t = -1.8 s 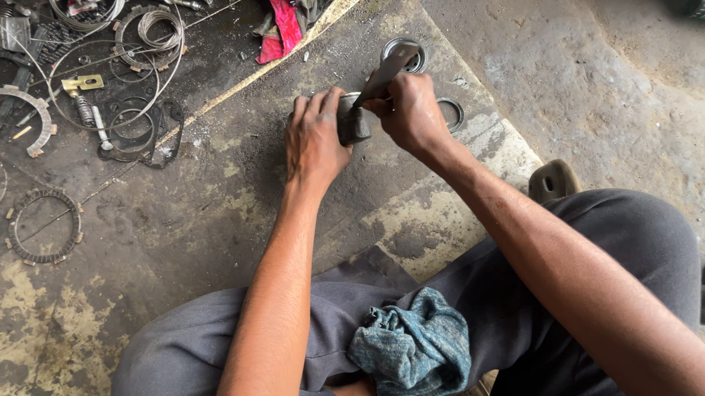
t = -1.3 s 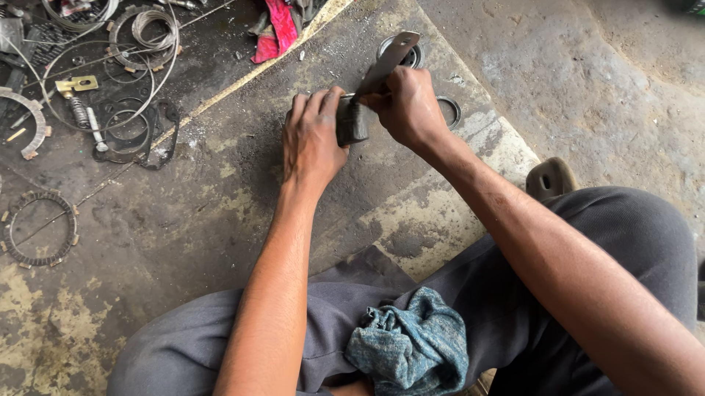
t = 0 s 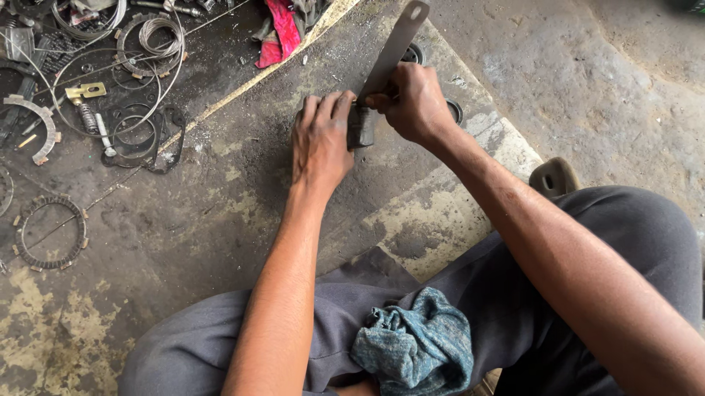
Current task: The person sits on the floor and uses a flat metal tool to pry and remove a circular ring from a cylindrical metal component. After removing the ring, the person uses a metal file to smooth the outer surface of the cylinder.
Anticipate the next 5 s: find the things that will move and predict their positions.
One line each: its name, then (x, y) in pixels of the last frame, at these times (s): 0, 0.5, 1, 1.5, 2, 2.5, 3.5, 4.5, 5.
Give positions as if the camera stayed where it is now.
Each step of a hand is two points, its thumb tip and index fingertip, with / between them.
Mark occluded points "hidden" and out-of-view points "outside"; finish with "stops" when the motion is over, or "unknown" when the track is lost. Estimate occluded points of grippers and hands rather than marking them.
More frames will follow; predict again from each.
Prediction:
dark metal cylinder: (358, 124) (355, 122) (351, 118) (353, 121) (357, 122) (356, 123) (348, 122) (344, 120) (340, 118)
flat metal saw blade: (392, 53) (384, 54) (375, 62) (378, 62) (384, 57) (389, 55) (375, 63) (368, 71) (362, 72)
left hand: (344, 145)/(346, 92) (343, 147)/(340, 90) (349, 149)/(332, 88) (349, 149)/(341, 88) (351, 148)/(346, 91) (344, 152)/(344, 94) (351, 153)/(333, 91) (350, 149)/(331, 90) (349, 146)/(327, 91)
right hand: (374, 98)/(376, 94) (369, 107)/(380, 106) (368, 120)/(379, 114) (368, 114)/(377, 112) (370, 107)/(388, 108) (370, 105)/(387, 104) (364, 119)/(377, 117) (364, 128)/(374, 116) (365, 130)/(372, 126)

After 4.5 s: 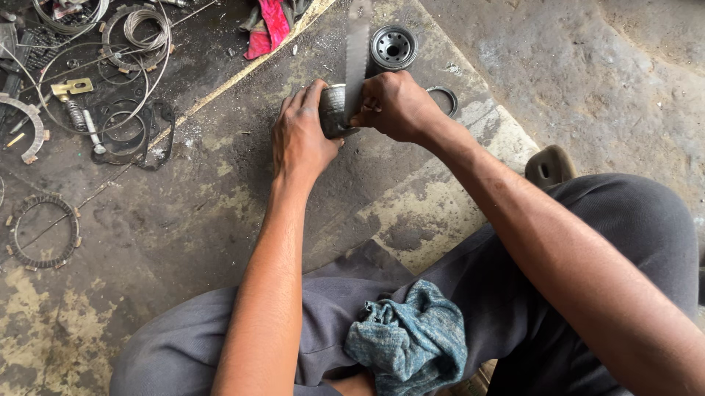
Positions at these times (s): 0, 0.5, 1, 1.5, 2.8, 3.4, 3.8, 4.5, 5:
flat metal saw blade: (357, 61) (351, 61) (360, 57) (391, 26) (391, 38) (399, 45) (409, 49) (401, 41) (402, 42)
left hand: (340, 141)/(320, 81) (339, 138)/(316, 81) (341, 139)/(320, 79) (345, 136)/(328, 80) (338, 134)/(331, 78) stops
right hand: (354, 119)/(364, 107) (356, 122)/(363, 118) (355, 114)/(361, 108) (363, 72)/(369, 62) (363, 72)/(364, 75) (365, 71)/(367, 80) (373, 70)/(374, 80) (372, 73)/(372, 75) (369, 75)/(371, 83)

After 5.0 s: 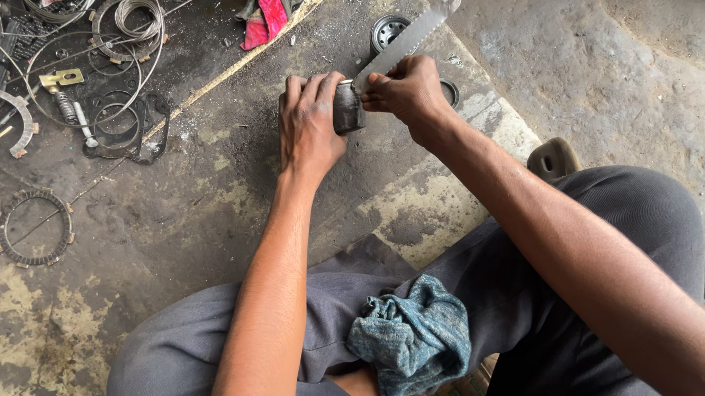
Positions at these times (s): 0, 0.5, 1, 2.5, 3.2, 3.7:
flat metal saw blade: (405, 42) (407, 52) (412, 61) (413, 65) (402, 49) (412, 57)

